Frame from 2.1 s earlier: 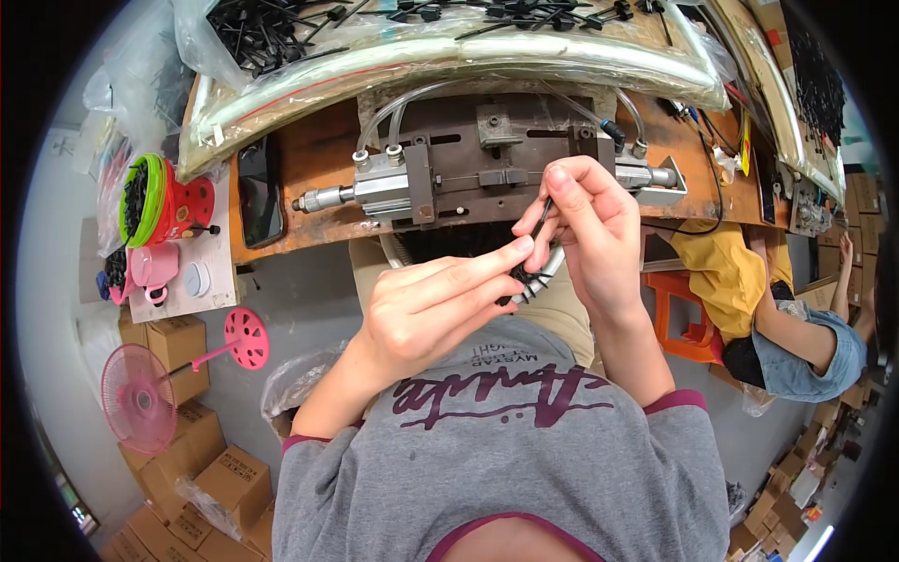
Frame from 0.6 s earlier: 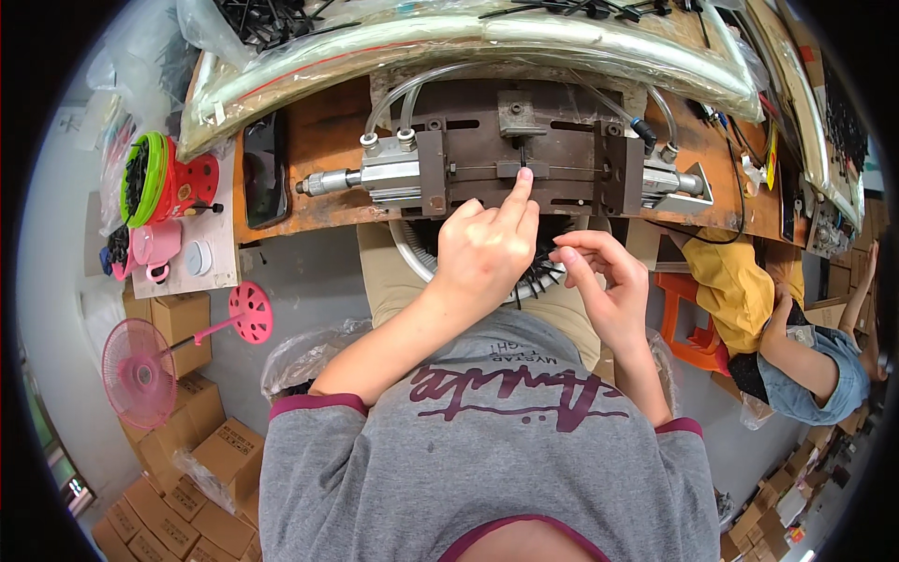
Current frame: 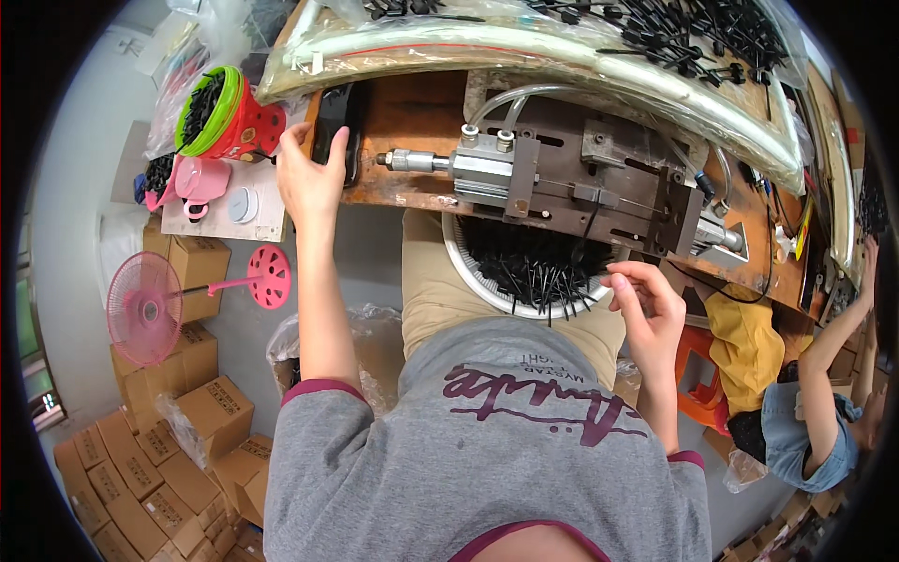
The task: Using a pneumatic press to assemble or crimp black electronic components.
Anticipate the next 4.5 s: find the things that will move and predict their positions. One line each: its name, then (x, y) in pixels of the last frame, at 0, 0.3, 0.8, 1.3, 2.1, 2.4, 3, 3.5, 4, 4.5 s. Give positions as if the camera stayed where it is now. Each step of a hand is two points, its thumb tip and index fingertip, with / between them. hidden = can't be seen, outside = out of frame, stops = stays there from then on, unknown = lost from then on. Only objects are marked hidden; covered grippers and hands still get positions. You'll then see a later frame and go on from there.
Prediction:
bunch of black stemmed components: hidden hidden hidden (657, 40) (680, 30) (724, 2) (680, 140) (698, 195) (698, 238) (680, 246)
left hand: (340, 129)/(306, 128) (362, 124)/(306, 118) (359, 125)/(304, 118) (474, 239)/(460, 195) (547, 274)/(554, 232) (546, 282)/(555, 241) (611, 225)/(638, 177) (581, 269)/(593, 245) (581, 252)/(588, 235) (605, 269)/(623, 217)
right hand: (615, 278)/(612, 267) (612, 272)/(611, 261) (701, 89)/(703, 65) (673, 51)/(662, 12) (674, 45)/(677, 29) (698, 6)/(709, 12) (675, 118)/(653, 118) (696, 181)/(684, 173) (710, 223)/(703, 221) (691, 230)/(682, 230)

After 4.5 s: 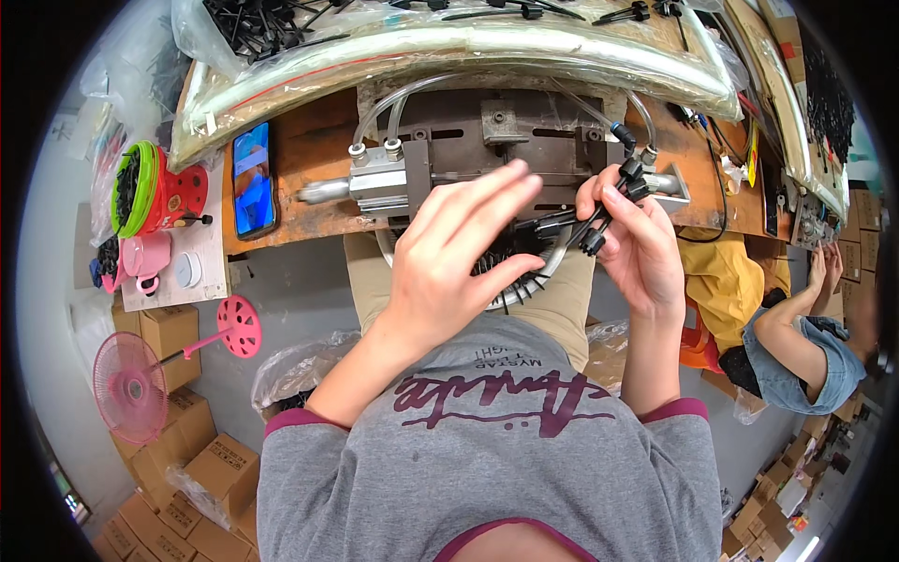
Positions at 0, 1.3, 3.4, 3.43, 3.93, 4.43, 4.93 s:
bunch of black stemmed components: (604, 208) (590, 233) (623, 193) (623, 194) (605, 220) hidden hidden
black stemmed component: hidden hidden hidden hidden hidden (525, 205) (508, 173)
left hand: (529, 251)/(532, 195) (538, 264)/(535, 226) (511, 263)/(513, 238) (508, 254)/(509, 231) (510, 238)/(510, 218) (526, 259)/(527, 227) (512, 236)/(510, 218)
right hand: (613, 188)/(603, 190) (574, 243)/(572, 198) (609, 193)/(603, 173) (607, 195)/(602, 173) (598, 221)/(588, 194) (550, 219)/(548, 188) (599, 221)/(599, 172)

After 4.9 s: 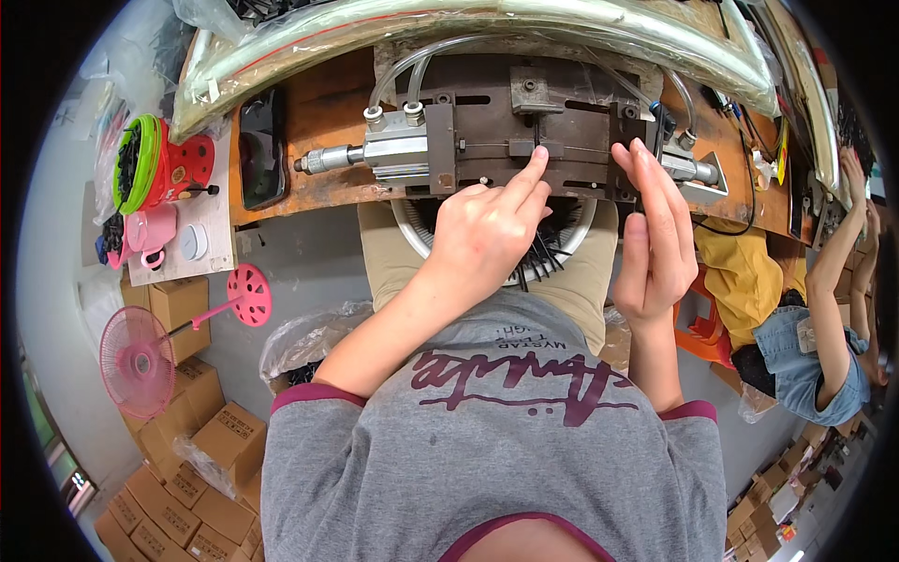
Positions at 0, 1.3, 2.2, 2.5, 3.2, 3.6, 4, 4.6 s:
left hand: (539, 212)/(538, 193) (528, 295)/(531, 257) (519, 313)/(528, 247) (523, 312)/(533, 251) (528, 309)/(542, 247) (535, 319)/(552, 243) (534, 315)/(551, 240) (536, 291)/(550, 221)
right hand: (637, 206)/(641, 153) (545, 224)/(546, 200) outside outside outside outside outside outside

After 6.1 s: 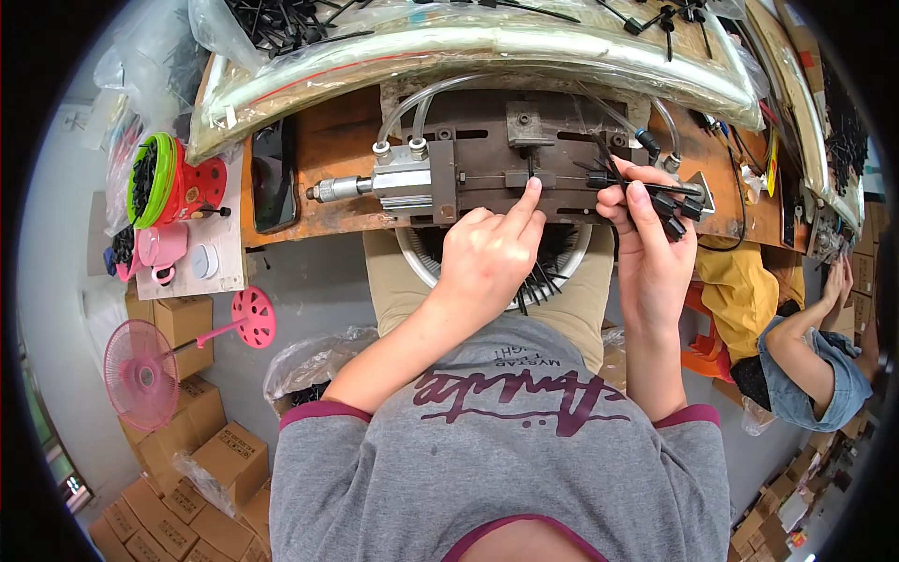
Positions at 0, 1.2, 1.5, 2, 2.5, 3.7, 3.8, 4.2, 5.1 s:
bunch of black stemmed components: (652, 195) (625, 218) (605, 210) (604, 210) (644, 217) (627, 230) (626, 229) (649, 251) (597, 253)
black stemmed component: hidden hidden hidden (559, 181) (532, 176) hidden hidden hidden hidden
black stemmed component: hidden hidden hidden hidden hidden (563, 242) (563, 242) (534, 172) hidden
left hand: (527, 241)/(533, 221) (292, 160)/(235, 165) (484, 246)/(455, 217) (569, 254)/(560, 232) (536, 256)/(536, 226) (544, 287)/(561, 261) (539, 278)/(553, 251) (528, 240)/(534, 219) (533, 260)/(539, 230)
right hand: (636, 189)/(627, 165) (617, 213)/(611, 188) (595, 203)/(587, 180) (579, 201)/(568, 178) (637, 202)/(636, 183) (581, 221)/(582, 218) (587, 217)/(586, 211) (617, 229)/(623, 215) (580, 230)/(577, 204)

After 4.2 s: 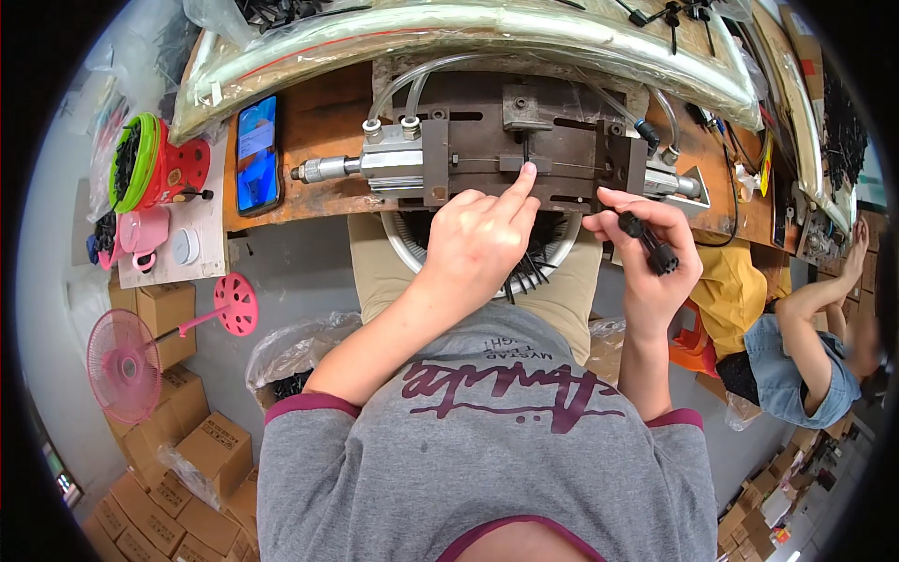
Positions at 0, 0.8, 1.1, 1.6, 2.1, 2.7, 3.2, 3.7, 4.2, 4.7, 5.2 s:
bunch of black stemmed components: (646, 242) (592, 242) (612, 249) (590, 249) hidden hidden hidden hidden hidden hidden hidden
black stemmed component: hidden hidden hidden hidden (617, 234) (570, 232) (527, 161) (524, 182) hidden hidden hidden
left hand: (520, 226)/(526, 205) (525, 247)/(533, 216) (520, 231)/(528, 209) (559, 273)/(563, 230) (524, 237)/(528, 213) (523, 226)/(524, 207) (490, 308)/(495, 289) (481, 253)/(475, 226) (393, 205)/(381, 204) (397, 223)/(377, 204) (390, 204)/(381, 185)
right hand: (614, 217)/(620, 204) (575, 217)/(574, 191) (592, 215)/(608, 198) (569, 234)/(573, 192) (598, 218)/(603, 180) (560, 250)/(572, 230) (527, 227)/(529, 211) (541, 235)/(547, 213) (506, 268)/(503, 214) (480, 202)/(488, 173) (515, 305)/(510, 292)

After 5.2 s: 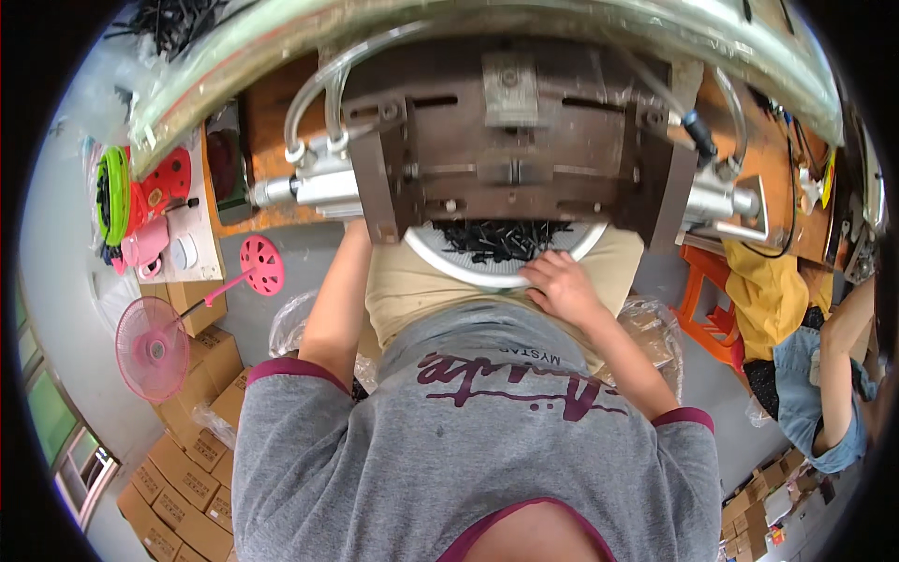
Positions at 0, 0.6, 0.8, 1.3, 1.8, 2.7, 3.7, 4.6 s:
white plastic basket of black parts: (503, 239) (507, 224) (505, 228) (511, 214) (496, 243) stops
bunch of black stemmed components: hidden hidden hidden hidden outside (592, 192) (609, 281) hidden
black stemmed component: hidden hidden hidden hidden hidden (518, 216) (528, 151) hidden
left hand: (397, 171)/(387, 151) (404, 167)/(393, 153) (407, 168)/(396, 156) (415, 184)/(388, 162) (438, 269)/(412, 236) (510, 288)/(513, 270) (515, 242)/(522, 220) (517, 242)/(523, 220)
right hand: (533, 286)/(527, 272) (538, 293)/(537, 278) (525, 315)/(522, 301) unknown

